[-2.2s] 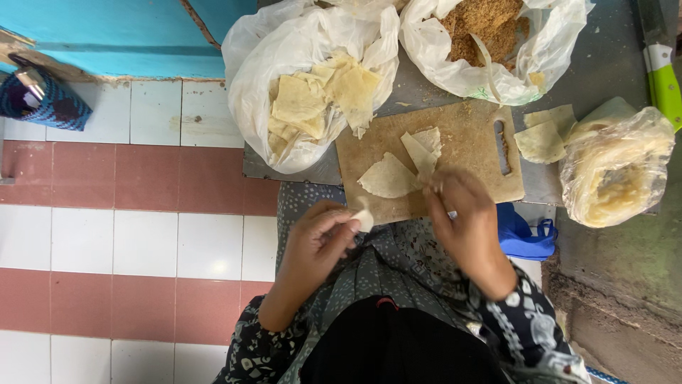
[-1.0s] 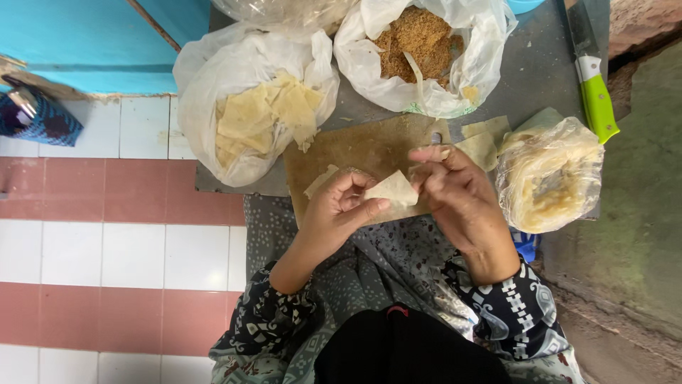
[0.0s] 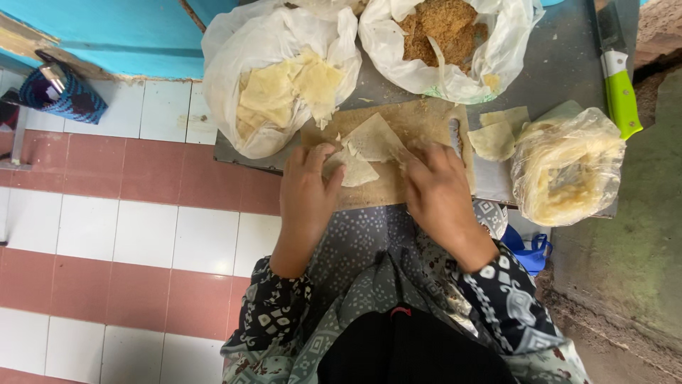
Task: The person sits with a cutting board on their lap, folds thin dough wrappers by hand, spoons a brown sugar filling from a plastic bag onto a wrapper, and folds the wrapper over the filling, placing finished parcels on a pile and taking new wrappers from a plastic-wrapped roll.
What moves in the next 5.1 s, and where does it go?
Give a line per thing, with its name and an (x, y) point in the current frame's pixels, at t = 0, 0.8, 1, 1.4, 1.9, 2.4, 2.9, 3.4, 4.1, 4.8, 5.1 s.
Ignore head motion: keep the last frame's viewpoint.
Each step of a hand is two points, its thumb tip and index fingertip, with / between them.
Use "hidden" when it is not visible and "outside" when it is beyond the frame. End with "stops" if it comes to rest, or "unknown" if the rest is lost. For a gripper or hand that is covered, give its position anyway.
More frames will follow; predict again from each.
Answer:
torn dough wrapper: (354, 167) (347, 194) (347, 209) (358, 198) (378, 162) (382, 137) (368, 164) (428, 131) stops
small dough scrap: hidden hidden hidden hidden hidden hidden hidden (365, 150) (378, 161) (371, 166) (367, 152)
left hand: (341, 166)/(331, 152) (335, 195)/(328, 163) (323, 195)/(324, 180) (321, 139)/(323, 135) (298, 131)/(307, 94) (316, 123)/(313, 88) (330, 162)/(338, 157) (359, 155)/(358, 149) (370, 166)/(378, 140) (357, 165)/(363, 142) (358, 150)/(362, 129)
right hand: (412, 175)/(405, 155) (354, 199)/(351, 185) (355, 208)/(350, 197) (374, 210)/(370, 196) (394, 163)/(385, 149) (385, 149)/(380, 129) (388, 177)/(382, 165) (437, 130)/(433, 124) (399, 155)/(395, 141) (389, 163)/(394, 145) (385, 155)/(391, 150)

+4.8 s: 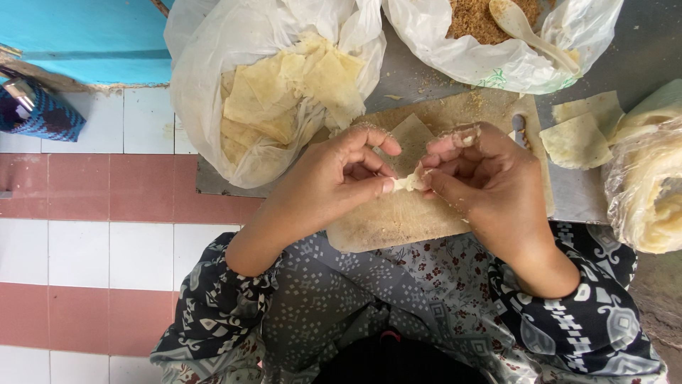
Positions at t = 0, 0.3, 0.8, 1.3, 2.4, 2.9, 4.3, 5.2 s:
small dough scrap: (408, 183) (402, 164) (407, 160) (407, 160) hidden hidden hidden hidden
small dough scrap: hidden hidden hidden hidden (392, 165) (411, 164) (408, 201) (397, 191)
left hand: (390, 184)/(394, 151) (388, 162)/(393, 134) (286, 117)/(292, 104) (312, 118)/(313, 110) (373, 162)/(385, 166) (388, 155)/(402, 127) (400, 196)/(410, 195) (370, 170)/(374, 162)
right hand: (431, 176)/(436, 151) (424, 166)/(433, 159) (447, 151)/(447, 140) (447, 127)/(441, 116) (410, 167)/(403, 149) (438, 166)/(425, 156) (438, 196)/(420, 148) (545, 201)/(553, 184)

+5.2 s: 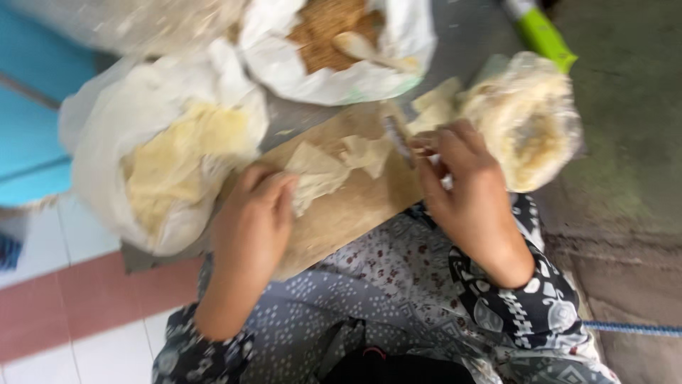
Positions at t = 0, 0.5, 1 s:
left hand: (287, 185)/(288, 177) (415, 215)/(417, 197) (411, 229)/(414, 212)
right hand: (431, 160)/(430, 145) (543, 173)/(510, 157) (548, 147)/(521, 144)

